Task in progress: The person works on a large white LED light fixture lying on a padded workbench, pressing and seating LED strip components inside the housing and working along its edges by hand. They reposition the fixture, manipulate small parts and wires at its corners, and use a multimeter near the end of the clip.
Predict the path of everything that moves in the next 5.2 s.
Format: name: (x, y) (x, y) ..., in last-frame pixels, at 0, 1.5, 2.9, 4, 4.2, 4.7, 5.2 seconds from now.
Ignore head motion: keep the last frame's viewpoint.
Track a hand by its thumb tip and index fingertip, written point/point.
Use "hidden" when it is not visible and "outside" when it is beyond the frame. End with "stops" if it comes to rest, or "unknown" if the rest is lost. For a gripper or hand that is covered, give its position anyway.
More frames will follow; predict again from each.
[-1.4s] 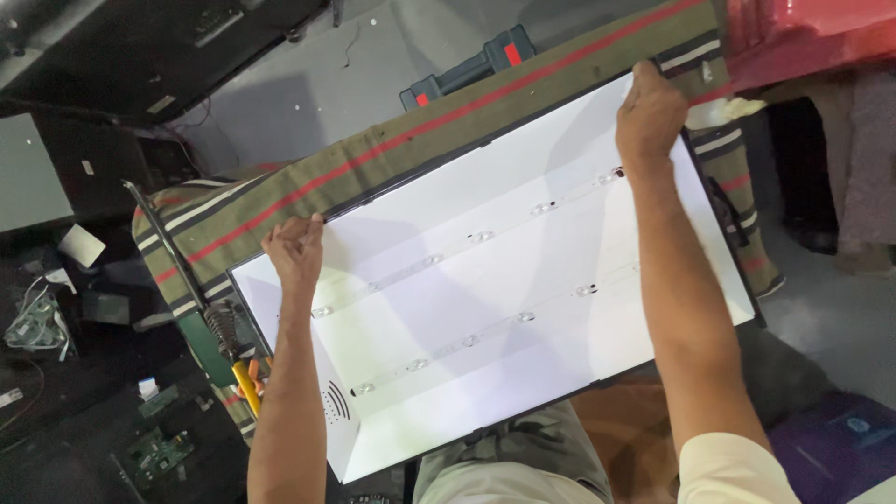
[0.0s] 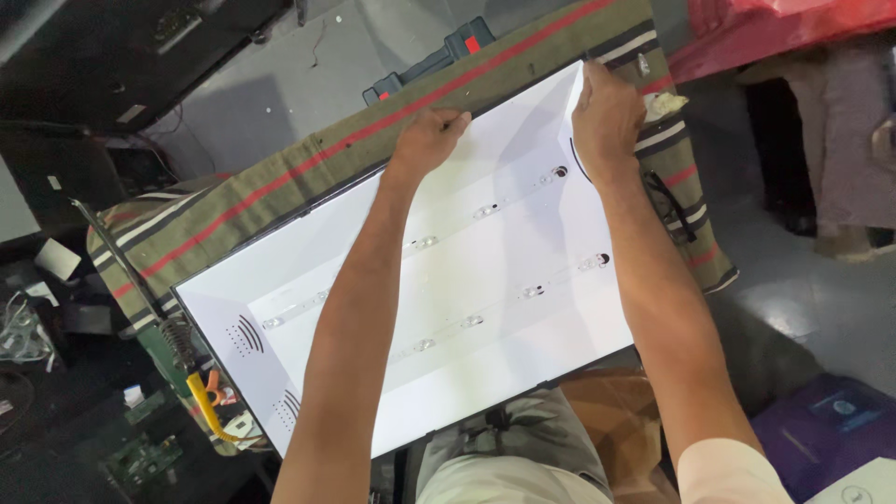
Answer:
large white LED fixture housing: (428, 287) (440, 283) (442, 277) (450, 262) stops
left hand: (467, 117)/(460, 130) (471, 117)/(468, 121) (587, 125)/(583, 91) (571, 86)/(571, 86) (569, 85)/(567, 85) (567, 85)/(561, 86) (580, 86)/(579, 81)
right hand: (587, 78)/(585, 79) (601, 101)/(602, 89) (677, 192)/(671, 209) (648, 202)/(646, 191) stops

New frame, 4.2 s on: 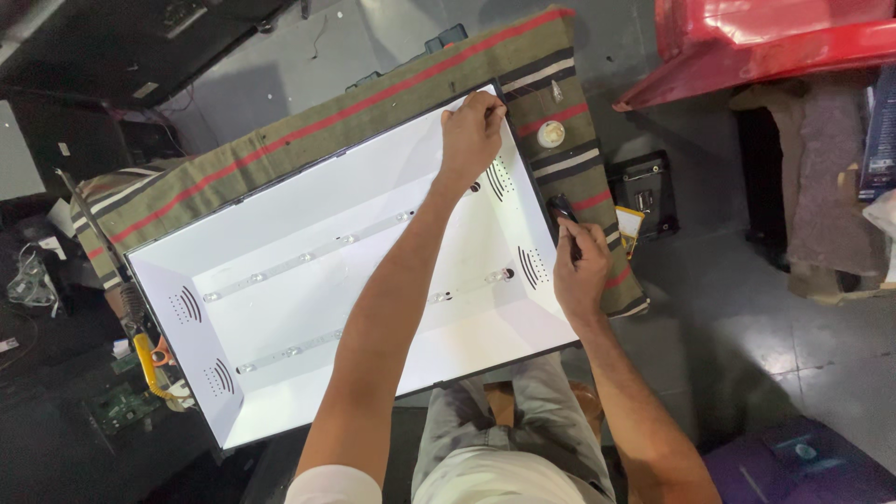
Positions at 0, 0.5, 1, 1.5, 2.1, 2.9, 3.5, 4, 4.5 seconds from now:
left hand: (501, 110)/(499, 110) (498, 110)/(493, 110) (505, 113)/(506, 108) (504, 116)/(503, 112) (507, 123)/(503, 116) (498, 157)/(500, 158) (523, 232)/(519, 244) (513, 123)/(515, 99) (515, 123)/(514, 117)
right hand: (562, 230)/(562, 220) (561, 228)/(561, 219) (559, 230)/(558, 220) (556, 230)/(556, 219) (556, 229)/(562, 216) (503, 173)/(504, 149) (532, 244)/(533, 237) (617, 146)/(619, 152) (632, 91)/(636, 97)

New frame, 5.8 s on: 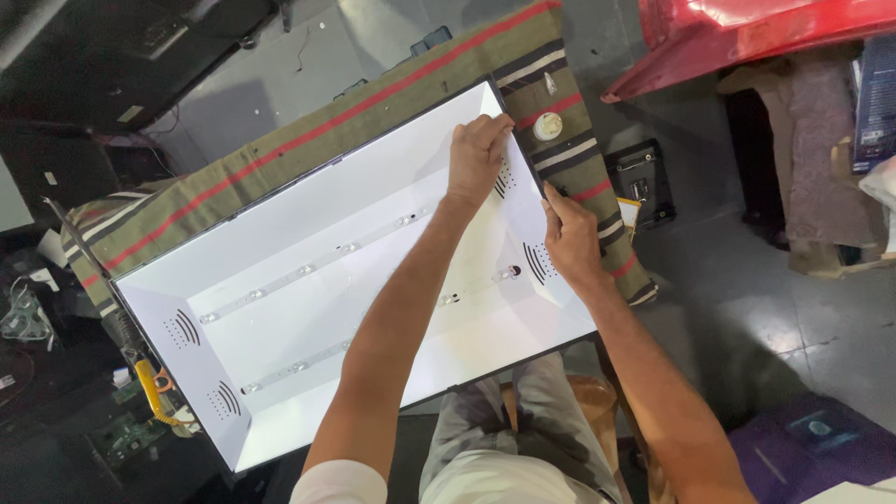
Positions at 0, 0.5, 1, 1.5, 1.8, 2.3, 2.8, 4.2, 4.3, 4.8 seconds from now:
large white LED fixture housing: (361, 277) (361, 279) (362, 277) (365, 277) (363, 276) (363, 276) (349, 283) (340, 296) stops
left hand: (504, 129)/(510, 125) (506, 151)/(516, 139) (492, 151)/(506, 132) (500, 162)/(516, 148) (506, 166)/(520, 159) (524, 215)/(528, 207) (506, 313)/(502, 313) (511, 347)/(518, 332) (505, 351)/(511, 334) (513, 350)/(517, 336)
right hand: (547, 203)/(546, 182) (547, 203)/(546, 184) (545, 201)/(544, 184) (544, 200)/(542, 183) (543, 200)/(540, 182) (546, 196)/(545, 184) (528, 159)/(531, 150) (558, 148)/(556, 140) (561, 147)/(556, 141) (566, 172)/(567, 174)

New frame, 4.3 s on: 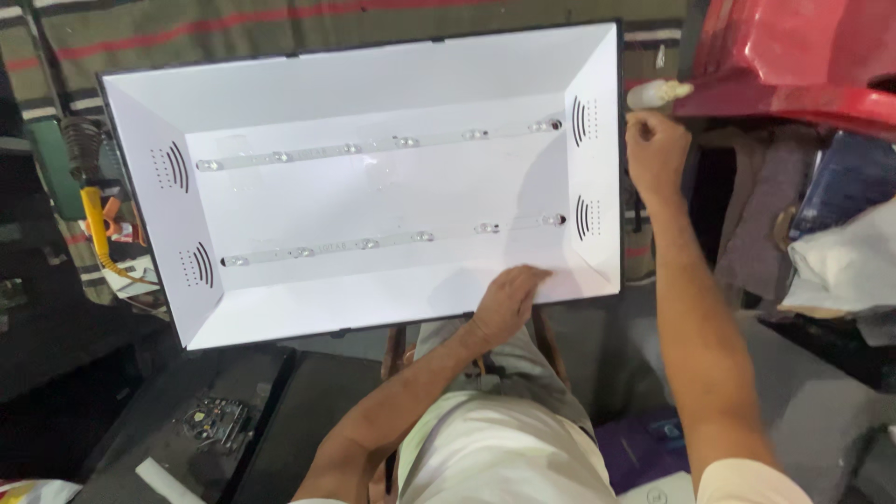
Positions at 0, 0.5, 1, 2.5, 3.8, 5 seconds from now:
left hand: (532, 290)/(547, 275) (536, 292)/(546, 279) (531, 302)/(543, 289) (542, 325)/(550, 324) (585, 264)/(602, 274) (591, 262)/(601, 271)
right hand: (635, 122)/(631, 115) (631, 147)/(627, 150) (614, 170)/(619, 166) (631, 274)/(631, 267) (615, 252)/(614, 248) (619, 250)/(622, 243)

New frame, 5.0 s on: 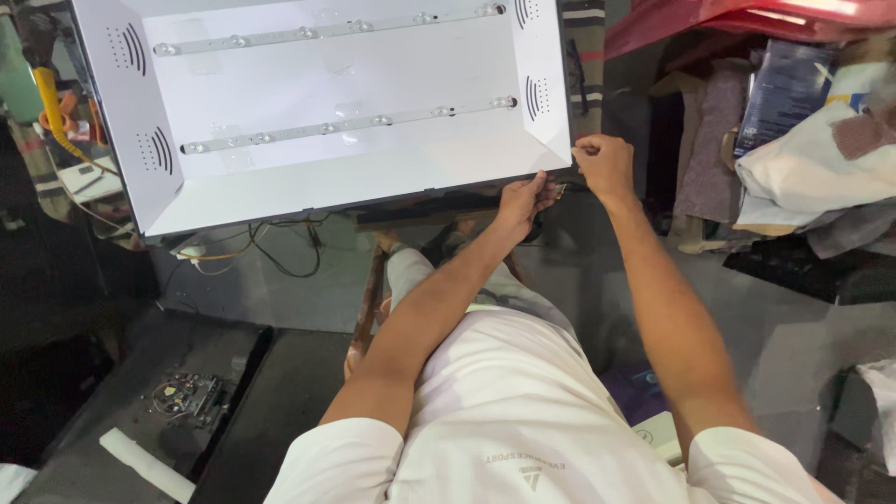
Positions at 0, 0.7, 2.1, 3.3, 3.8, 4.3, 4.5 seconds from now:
large white LED fixture housing: (336, 84) (336, 81) (335, 77) (324, 74) (312, 69) (331, 64) (339, 62)
left hand: (547, 161)/(558, 171) (549, 162)/(562, 172) (552, 158)/(565, 170) (215, 303)/(210, 293) (188, 222)/(197, 215) (213, 191)/(216, 187) (216, 198)/(208, 191)
right hand: (572, 145)/(574, 139) (575, 142)/(577, 141) (571, 141)/(573, 132) (259, 192)/(269, 187) (211, 196)/(165, 191) (222, 195)/(198, 186) (207, 157)/(215, 158)

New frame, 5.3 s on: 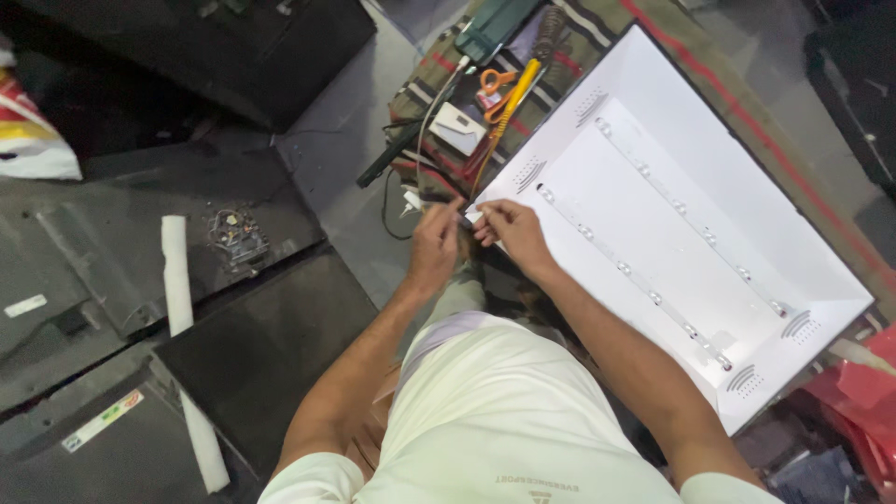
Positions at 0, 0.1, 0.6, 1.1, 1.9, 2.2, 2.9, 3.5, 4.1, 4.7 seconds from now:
left hand: (456, 216)/(463, 201) (458, 204)/(463, 188) (507, 166)/(509, 161) (530, 143)/(534, 131) (527, 148)/(533, 133) (529, 149)/(534, 134) (532, 147)/(534, 138) (531, 149)/(535, 138) (529, 145)/(531, 135) (524, 149)/(529, 139)
right hand: (488, 210)/(479, 210) (514, 189)/(508, 192) (550, 138)/(548, 146) (548, 128)/(548, 136) (574, 98)/(572, 108) (603, 59)/(602, 74) (579, 99)/(579, 109) (558, 124)/(560, 132) (554, 120)/(555, 130) (551, 115)/(548, 128)

